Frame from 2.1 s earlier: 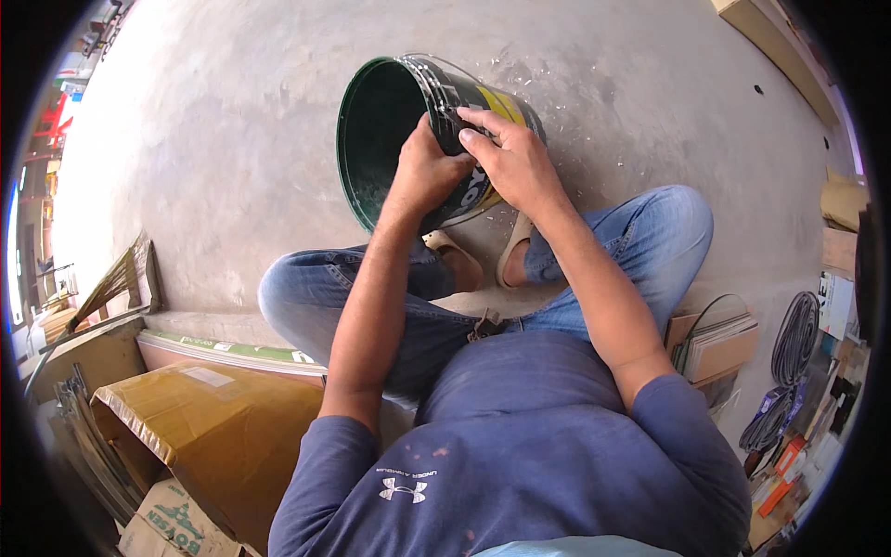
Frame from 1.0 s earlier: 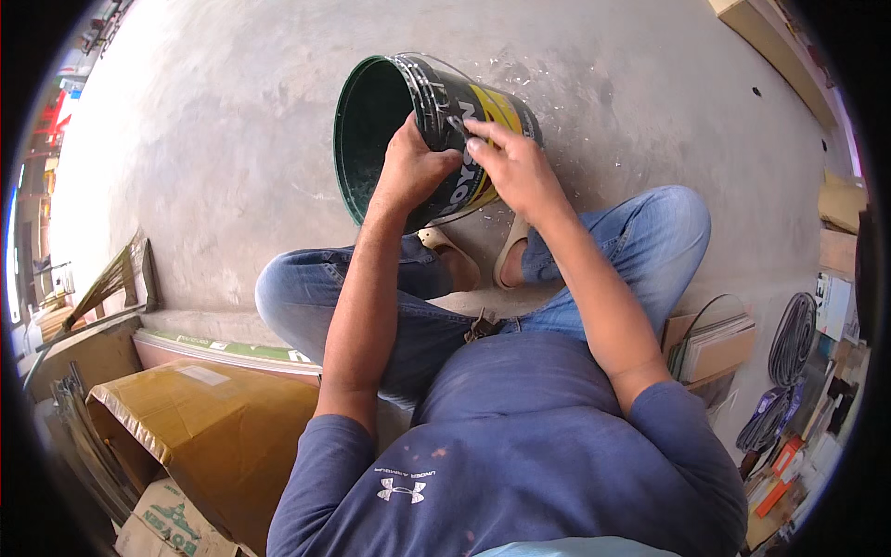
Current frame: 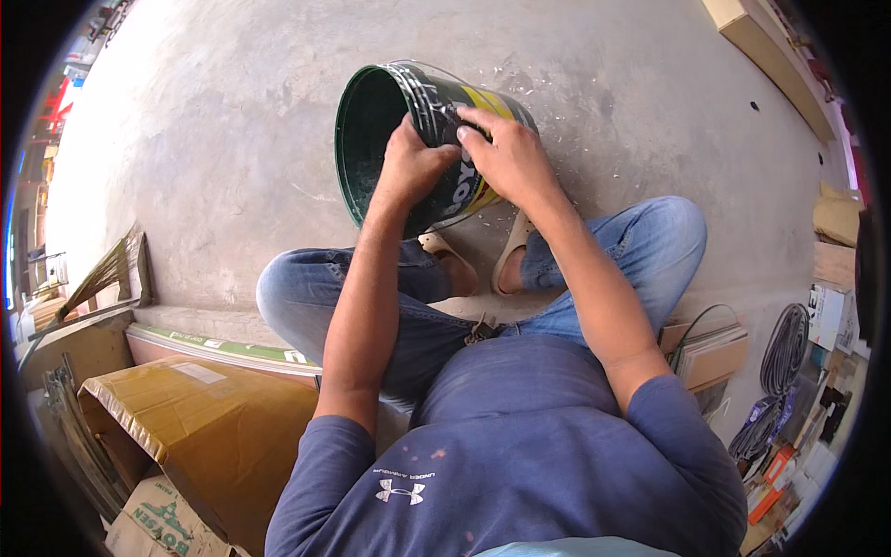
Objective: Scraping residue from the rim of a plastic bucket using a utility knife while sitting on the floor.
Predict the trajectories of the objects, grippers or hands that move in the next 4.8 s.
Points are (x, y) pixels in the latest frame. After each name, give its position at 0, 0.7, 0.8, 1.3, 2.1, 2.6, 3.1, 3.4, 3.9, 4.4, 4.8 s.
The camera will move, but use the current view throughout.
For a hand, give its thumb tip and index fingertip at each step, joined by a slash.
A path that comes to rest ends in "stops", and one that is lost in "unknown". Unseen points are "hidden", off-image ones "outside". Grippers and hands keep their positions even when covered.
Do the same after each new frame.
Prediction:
dark metal utility knife: (458, 120) (462, 131) (472, 114) (460, 136) (474, 118) (457, 138) (461, 132) (463, 127) (464, 146) (473, 116) (448, 133)
left hand: (455, 148)/(446, 124) (467, 152)/(453, 123) (467, 157)/(456, 127) (458, 154)/(448, 130) (466, 170)/(462, 142) (454, 157)/(445, 136) (462, 157)/(449, 136) (460, 158)/(449, 135) (458, 157)/(447, 143) (467, 155)/(459, 141) (441, 148)/(438, 133)
right hand: (464, 132)/(463, 114) (468, 138)/(468, 119) (468, 127)/(469, 107) (469, 142)/(466, 126) (482, 130)/(480, 110) (462, 154)/(462, 129) (462, 145)/(463, 125) (463, 141)/(462, 123) (471, 154)/(470, 134) (472, 130)/(471, 115) (448, 140)/(450, 122)

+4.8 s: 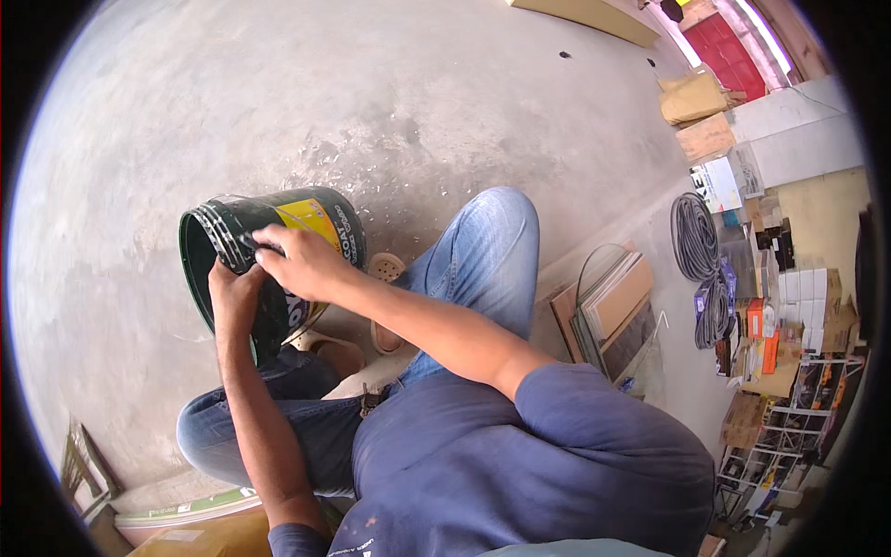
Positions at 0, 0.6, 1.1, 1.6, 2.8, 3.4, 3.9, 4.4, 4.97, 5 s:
dark metal utility knife: (259, 245) (262, 260) (273, 233) (270, 212) (283, 235) (269, 235) (282, 232) (277, 246) (279, 255) (279, 255)
left hand: (261, 259)/(256, 246) (264, 265)/(258, 249) (284, 258)/(275, 245) (286, 263)/(274, 252) (279, 255)/(267, 244) (272, 260)/(262, 247) (249, 241)/(251, 250) (265, 261)/(258, 243) (241, 248)/(232, 248) (237, 247)/(231, 249)
right hand: (259, 252)/(258, 234) (259, 266)/(258, 246) (272, 242)/(271, 224) (266, 223)/(268, 207) (289, 246)/(284, 233) (279, 239)/(274, 228) (284, 242)/(280, 232) (283, 257)/(278, 238) (281, 271)/(276, 251) (280, 272)/(276, 250)

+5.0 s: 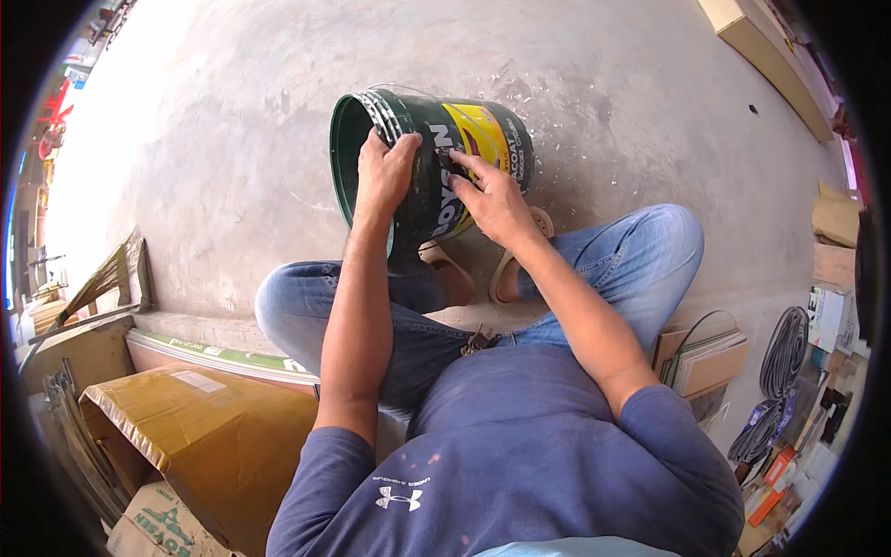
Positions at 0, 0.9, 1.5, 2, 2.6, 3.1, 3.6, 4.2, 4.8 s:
dark metal utility knife: (454, 164) (459, 162) (446, 140) (448, 140) (450, 153) (444, 160) (445, 141) (456, 118) (452, 151)
left hand: (413, 137)/(401, 136) (446, 163)/(438, 144) (450, 163)/(435, 144) (449, 159)/(434, 141) (450, 163)/(436, 144) (444, 161)/(432, 144) (452, 161)/(438, 141) (465, 169)/(448, 151) (455, 161)/(443, 144)
right hand: (450, 180)/(451, 158) (456, 176)/(456, 151) (450, 155)/(449, 135) (452, 153)/(452, 134) (451, 163)/(450, 143) (447, 168)/(446, 150) (446, 151)/(445, 131) (452, 129)/(454, 113) (451, 158)/(451, 141)

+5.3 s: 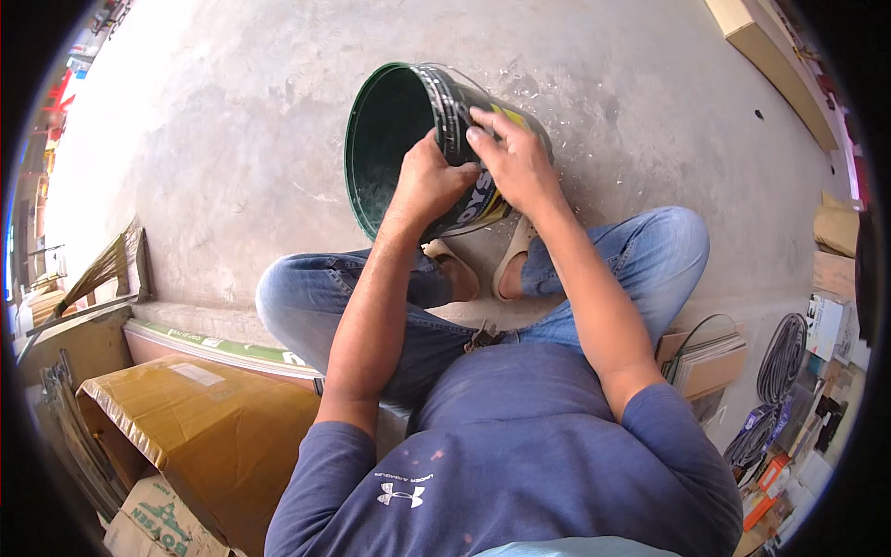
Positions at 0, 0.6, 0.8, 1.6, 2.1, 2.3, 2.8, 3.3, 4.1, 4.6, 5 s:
dark metal utility knife: (475, 124) (474, 147) (488, 167) (497, 147) (483, 142) (483, 123) (487, 151) (470, 162) (464, 155) (471, 154) (477, 149)
left hand: (474, 162)/(462, 144) (462, 150)/(453, 138) (446, 126)/(439, 130) (466, 152)/(456, 129) (485, 161)/(468, 134) (489, 165)/(472, 135) (488, 165)/(470, 137) (468, 154)/(458, 128) (475, 149)/(455, 128) (483, 156)/(465, 131) (489, 157)/(470, 134)
right hand: (474, 133)/(476, 115) (473, 159)/(475, 138) (484, 175)/(485, 155) (490, 166)/(493, 138) (479, 158)/(483, 123) (484, 141)/(488, 110) (489, 159)/(491, 131) (472, 171)/(474, 144) (468, 170)/(468, 149) (474, 168)/(474, 150) (478, 159)/(481, 138)

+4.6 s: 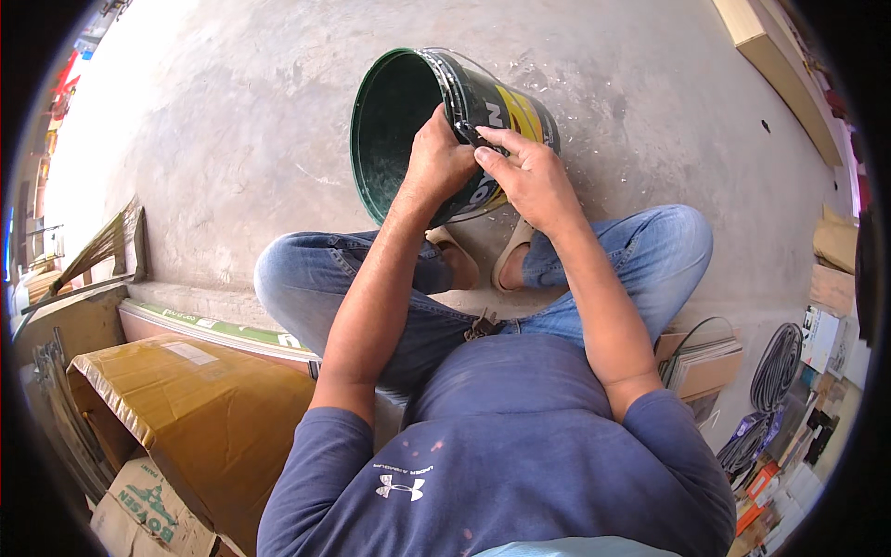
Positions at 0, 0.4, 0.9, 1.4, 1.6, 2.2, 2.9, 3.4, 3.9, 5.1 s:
dark green plastic paint bucket: (452, 136) (452, 136) (447, 137) (447, 139) (447, 137) (455, 132) (460, 125) (450, 120) (445, 118) (432, 105)
dark metal utility knife: (477, 139) (484, 134) (473, 129) (475, 125) (503, 148) (519, 167) (506, 140) (526, 135) (541, 115) (469, 99)
left hand: (490, 142)/(472, 117) (495, 144)/(477, 120) (485, 137)/(461, 116) (482, 135)/(461, 118) (478, 133)/(455, 118) (437, 97)/(430, 121) (462, 151)/(456, 124) (443, 151)/(441, 123) (516, 171)/(502, 153) (471, 119)/(444, 87)
right hand: (481, 152)/(481, 136) (485, 144)/(488, 124) (474, 142)/(479, 121) (475, 138)/(478, 121) (504, 165)/(505, 152) (517, 182)/(520, 168) (507, 162)/(516, 129) (516, 150)/(526, 122) (533, 138)/(545, 109) (475, 116)/(477, 84)

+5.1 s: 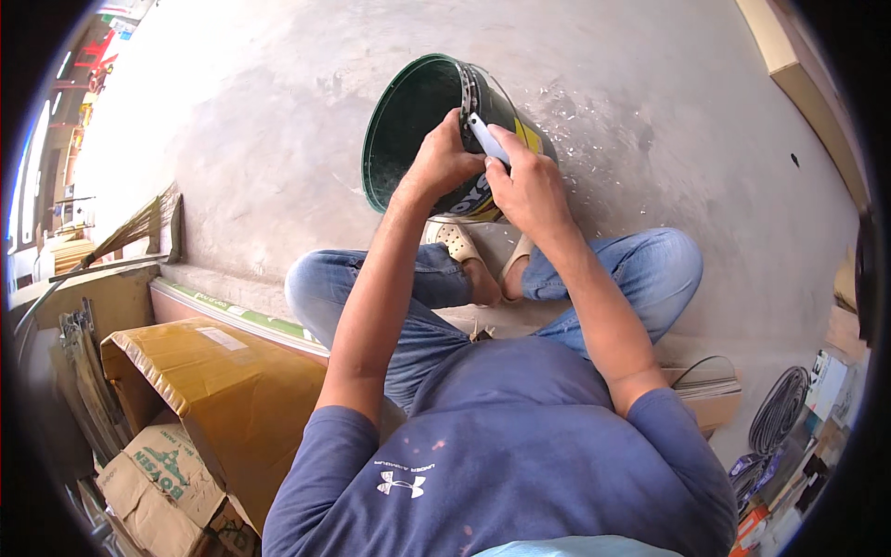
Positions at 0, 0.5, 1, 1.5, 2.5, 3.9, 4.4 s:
dark metal utility knife: (489, 141) (466, 133) (466, 129) (469, 110) (467, 130) (469, 139) (470, 144)
left hand: (491, 157)/(470, 123) (475, 145)/(454, 121) (480, 139)/(456, 123) (480, 136)/(453, 115) (490, 137)/(470, 123) (464, 147)/(449, 123) (484, 158)/(464, 126)
right hand: (493, 158)/(498, 126) (469, 146)/(472, 115) (470, 140)/(471, 113) (466, 127)/(465, 105) (480, 155)/(474, 128) (469, 152)/(474, 124) (478, 150)/(480, 130)

